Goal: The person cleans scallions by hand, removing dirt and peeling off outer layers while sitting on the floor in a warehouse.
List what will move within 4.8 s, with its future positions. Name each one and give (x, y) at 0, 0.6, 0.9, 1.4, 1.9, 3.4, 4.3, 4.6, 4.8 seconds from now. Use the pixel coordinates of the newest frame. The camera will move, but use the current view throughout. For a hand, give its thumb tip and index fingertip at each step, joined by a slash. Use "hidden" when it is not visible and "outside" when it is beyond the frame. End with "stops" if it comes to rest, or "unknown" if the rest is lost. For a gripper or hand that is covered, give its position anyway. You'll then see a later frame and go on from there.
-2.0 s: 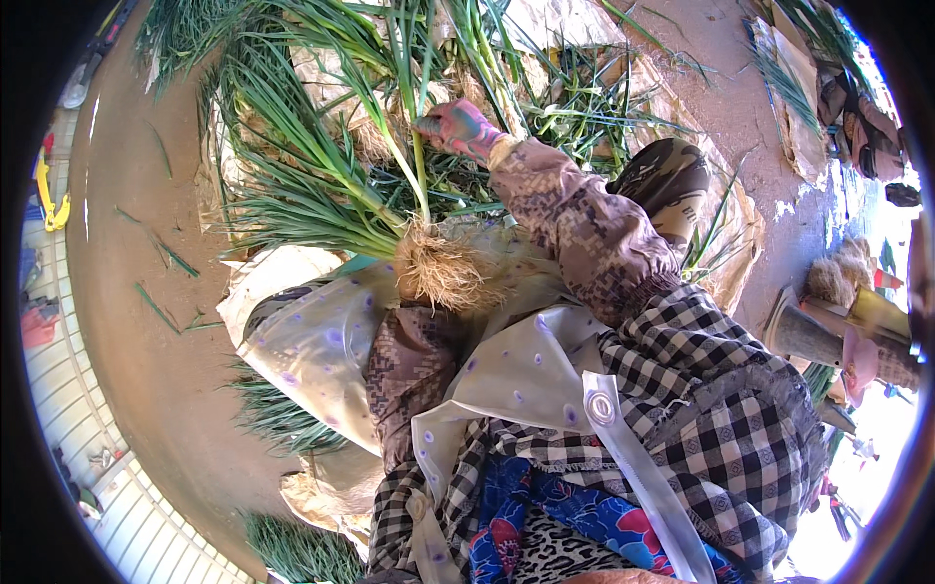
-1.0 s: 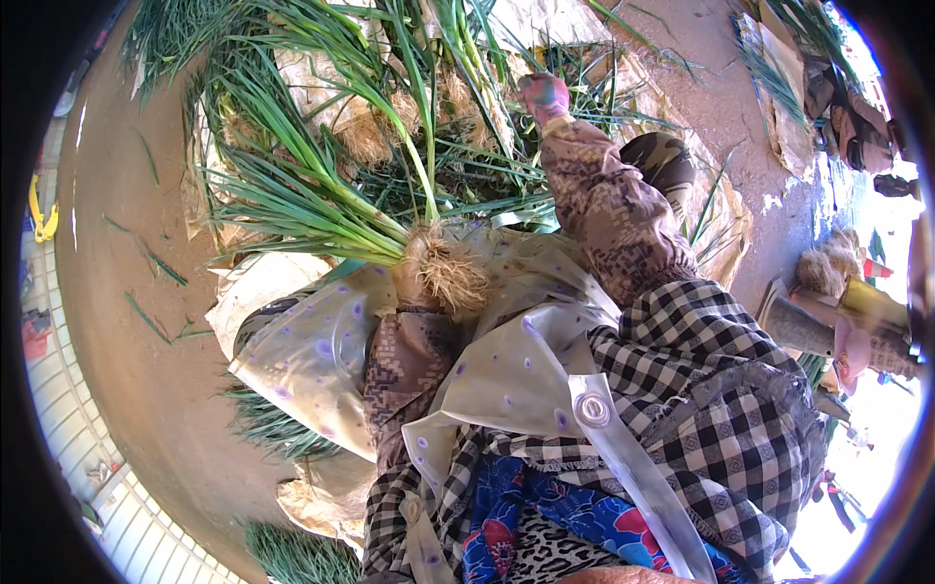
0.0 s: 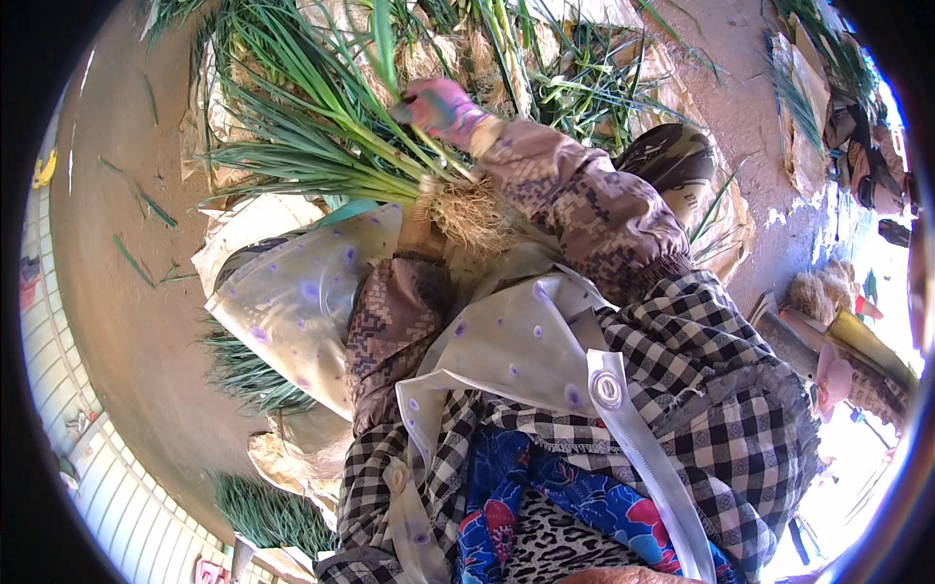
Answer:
large bunch of scallions: (377, 158) (372, 159) (360, 159) (332, 145) (326, 142) (334, 141) (458, 45) (463, 41) (446, 74)
left hand: (435, 176)/(445, 168) (415, 172)/(424, 160) (404, 170)/(415, 153) (376, 148)/(385, 136) (357, 137)/(370, 127) (382, 131)/(397, 108) (555, 192)/(555, 182) (432, 151)/(445, 142) (441, 148)/(486, 138)
right hand: (400, 111)/(405, 101) (421, 78)/(418, 77) (399, 140)/(390, 140) (583, 160)/(557, 153) (472, 189)/(468, 190) (415, 152)/(414, 103) (473, 88)/(451, 67) (459, 32)/(425, 45) (449, 86)/(428, 94)

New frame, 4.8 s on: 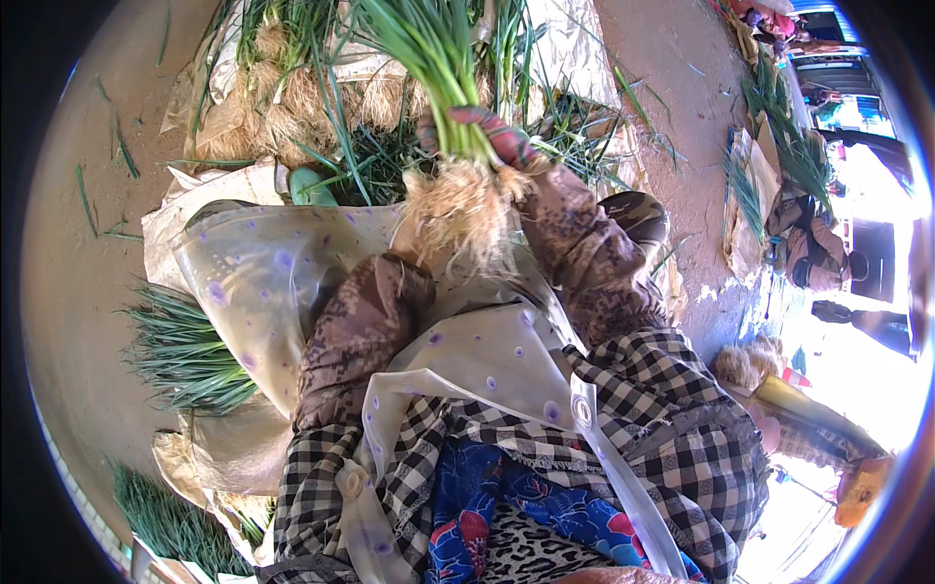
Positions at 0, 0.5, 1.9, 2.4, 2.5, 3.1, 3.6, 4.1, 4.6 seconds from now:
large bunch of scallions: (456, 102) (427, 143) (463, 53) outside outside (120, 63) (93, 164) (58, 245) (132, 324)
left hand: (435, 168)/(475, 169) (452, 211)/(458, 208) (456, 103)/(472, 89) outside unknown
right hand: (455, 114)/(429, 118) (447, 164)/(444, 140) (494, 100)/(482, 76) outside outside unknown

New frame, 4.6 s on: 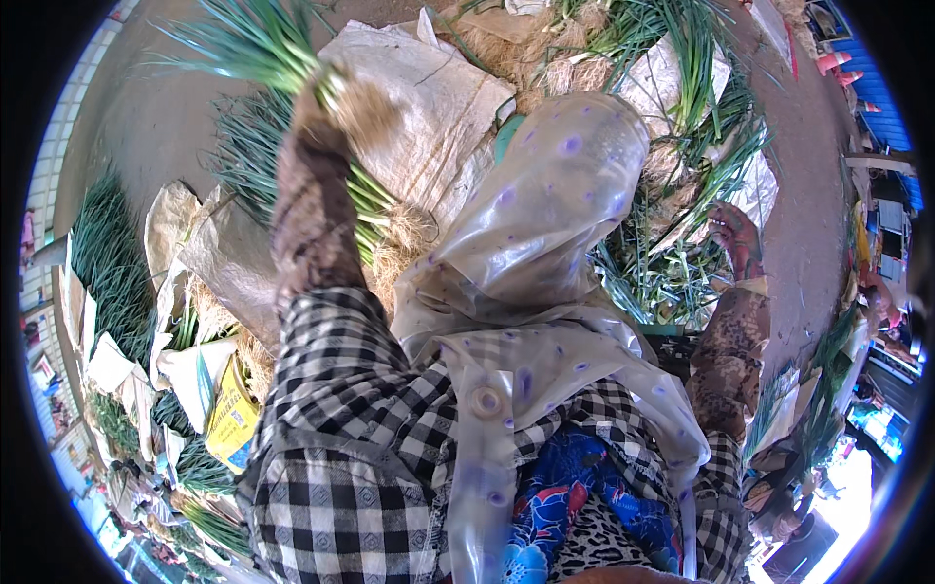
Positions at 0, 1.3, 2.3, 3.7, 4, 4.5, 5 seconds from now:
small bunch of scallions: hidden (707, 190) (619, 155) (610, 159) (623, 158) stops
left hand: (349, 61)/(355, 68) (583, 0)/outside (612, 200)/(610, 203) (610, 214)/(619, 205) (615, 200)/(621, 201) (621, 205)/(625, 200) (619, 216)/(620, 207)
right hand: (737, 219)/(729, 211) (701, 236)/(699, 226) (599, 232)/(601, 220) (664, 196)/(651, 191) (664, 179)/(658, 169) (679, 173)/(669, 172) (651, 177)/(656, 173)

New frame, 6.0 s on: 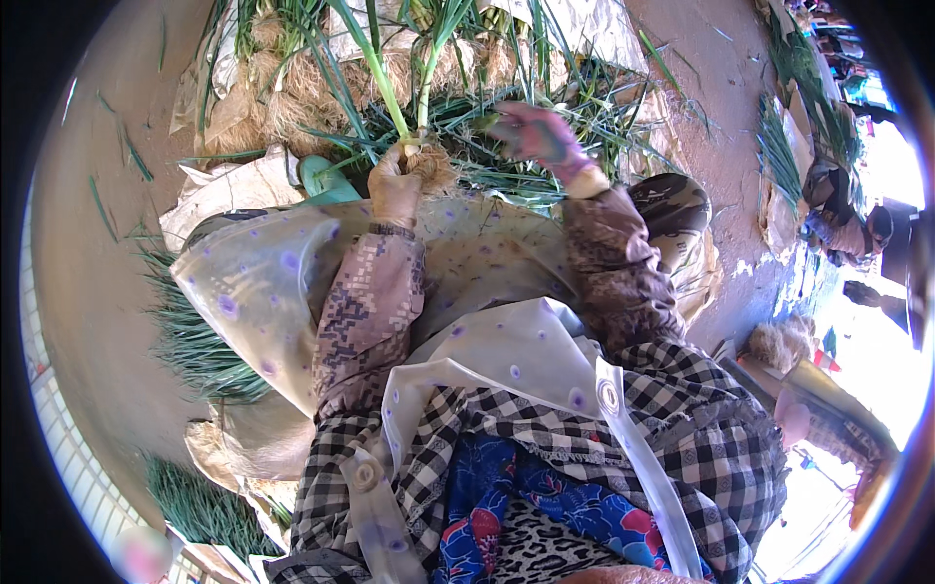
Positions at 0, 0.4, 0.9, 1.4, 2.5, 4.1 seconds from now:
small bunch of scallions: (408, 95) (402, 99) (397, 88) (416, 98) (429, 96) (410, 98)
left hand: (432, 160)/(424, 140) (415, 156)/(405, 139) (410, 142)/(414, 144) (413, 151)/(439, 157) (422, 166)/(425, 156) (431, 159)/(426, 149)
right hand: (526, 108)/(505, 107) (418, 177)/(414, 175) (562, 109)/(553, 104) (445, 59)/(431, 63) (471, 130)/(462, 123) (611, 81)/(624, 74)

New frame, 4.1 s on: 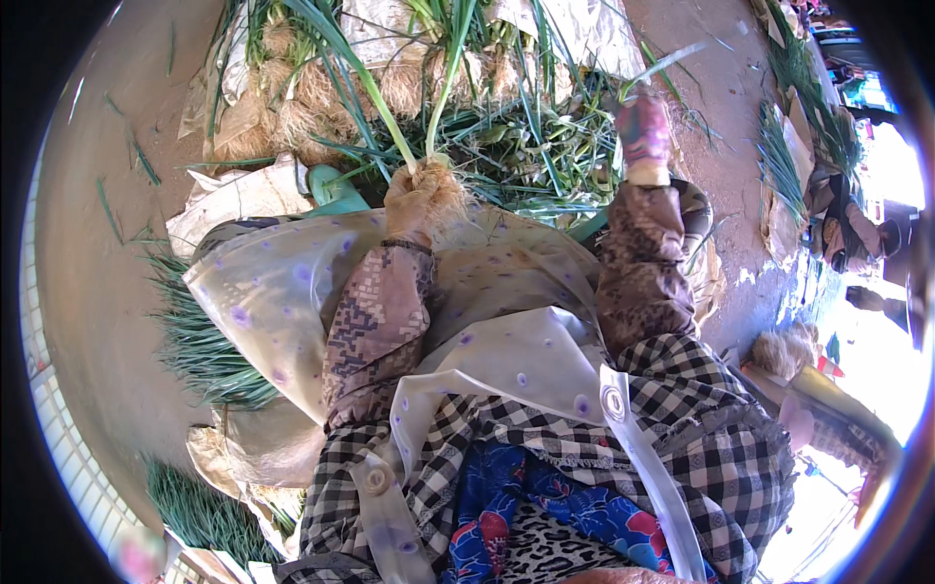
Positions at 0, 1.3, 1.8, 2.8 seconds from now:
small bunch of scallions: (413, 114) (449, 109) (394, 102) (349, 125)
left hand: (435, 173)/(430, 164) (446, 174)/(452, 178) (418, 158)/(432, 142) (394, 141)/(400, 129)
right hand: (608, 93)/(621, 85) (475, 87)/(472, 97) (413, 101)/(400, 112) (488, 57)/(478, 57)

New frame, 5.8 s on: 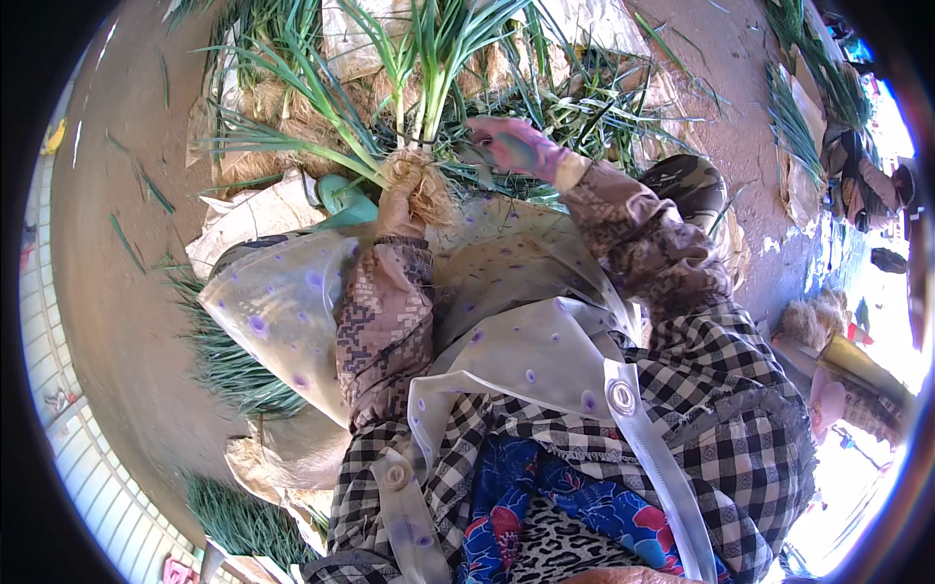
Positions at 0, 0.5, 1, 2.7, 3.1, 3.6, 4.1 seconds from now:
small bunch of scallions: (394, 124) (391, 115) (421, 102) (411, 116) (399, 112) (390, 119) (403, 106)
left hand: (425, 164)/(421, 151) (410, 166)/(418, 159) (432, 152)/(442, 143) (428, 160)/(431, 152) (433, 157)/(440, 149) (420, 167)/(437, 159) (447, 146)/(455, 142)
right hand: (485, 139)/(474, 141) (510, 249)/(499, 238) (448, 113)/(448, 102) (464, 115)/(450, 117) (427, 121)/(439, 115) (430, 95)/(434, 96) (474, 87)/(471, 85)

